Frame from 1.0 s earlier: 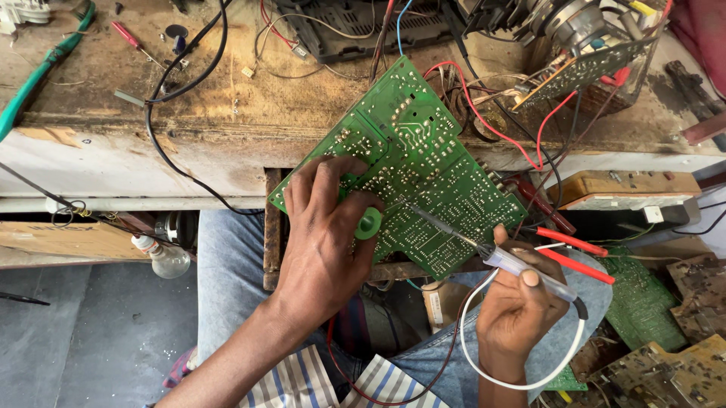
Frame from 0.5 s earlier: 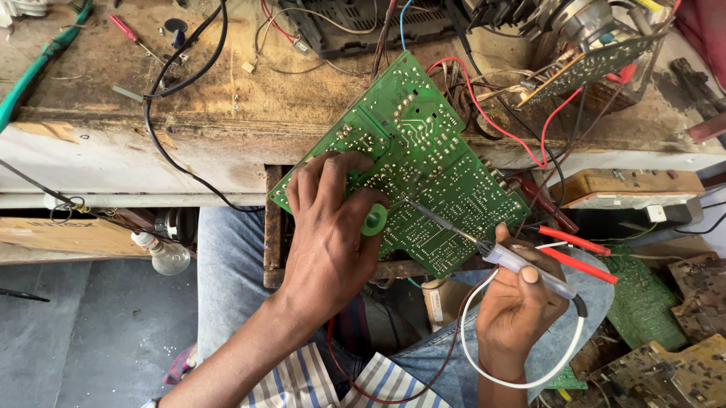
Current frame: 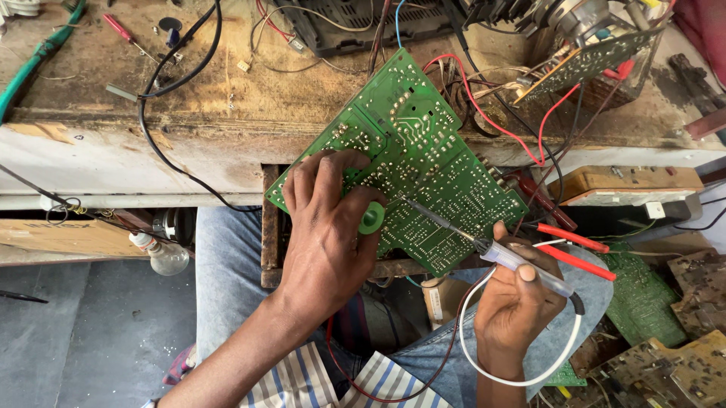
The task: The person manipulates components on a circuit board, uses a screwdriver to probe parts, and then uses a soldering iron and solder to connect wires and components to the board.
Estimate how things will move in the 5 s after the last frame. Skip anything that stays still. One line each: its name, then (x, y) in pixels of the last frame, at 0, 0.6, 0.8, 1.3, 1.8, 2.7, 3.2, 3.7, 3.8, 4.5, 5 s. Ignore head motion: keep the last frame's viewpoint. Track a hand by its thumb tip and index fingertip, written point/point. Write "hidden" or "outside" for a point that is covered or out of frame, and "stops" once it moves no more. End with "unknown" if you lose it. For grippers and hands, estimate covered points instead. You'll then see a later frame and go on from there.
green solder wire spool: (371, 218) (371, 217) (368, 216) (371, 219) (370, 217) (248, 226) (249, 226) (247, 225) (248, 224) (243, 227) (344, 231)
left hand: (371, 223)/(379, 201) (372, 222)/(378, 199) (370, 222)/(376, 199) (371, 224)/(377, 202) (371, 221)/(378, 199) (277, 207)/(266, 205) (278, 206)/(269, 204) (277, 206)/(268, 204) (277, 207)/(268, 204) (272, 208)/(264, 206) (351, 229)/(355, 213)
right hand: (525, 268)/(516, 249) (526, 269)/(517, 250) (529, 268)/(519, 252) (526, 268)/(514, 250) (522, 268)/(514, 249) (531, 268)/(524, 252) (529, 267)/(521, 248) (530, 266)/(524, 248) (533, 267)/(523, 251) (540, 272)/(531, 252) (533, 285)/(524, 269)

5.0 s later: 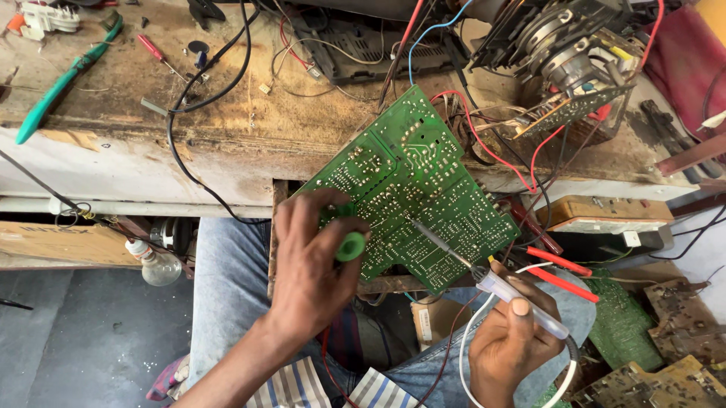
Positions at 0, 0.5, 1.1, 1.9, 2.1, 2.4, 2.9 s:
green solder wire spool: (349, 246) (377, 230) (378, 230) (376, 228) stops
left hand: (355, 244)/(362, 229) (375, 238)/(384, 214) stops

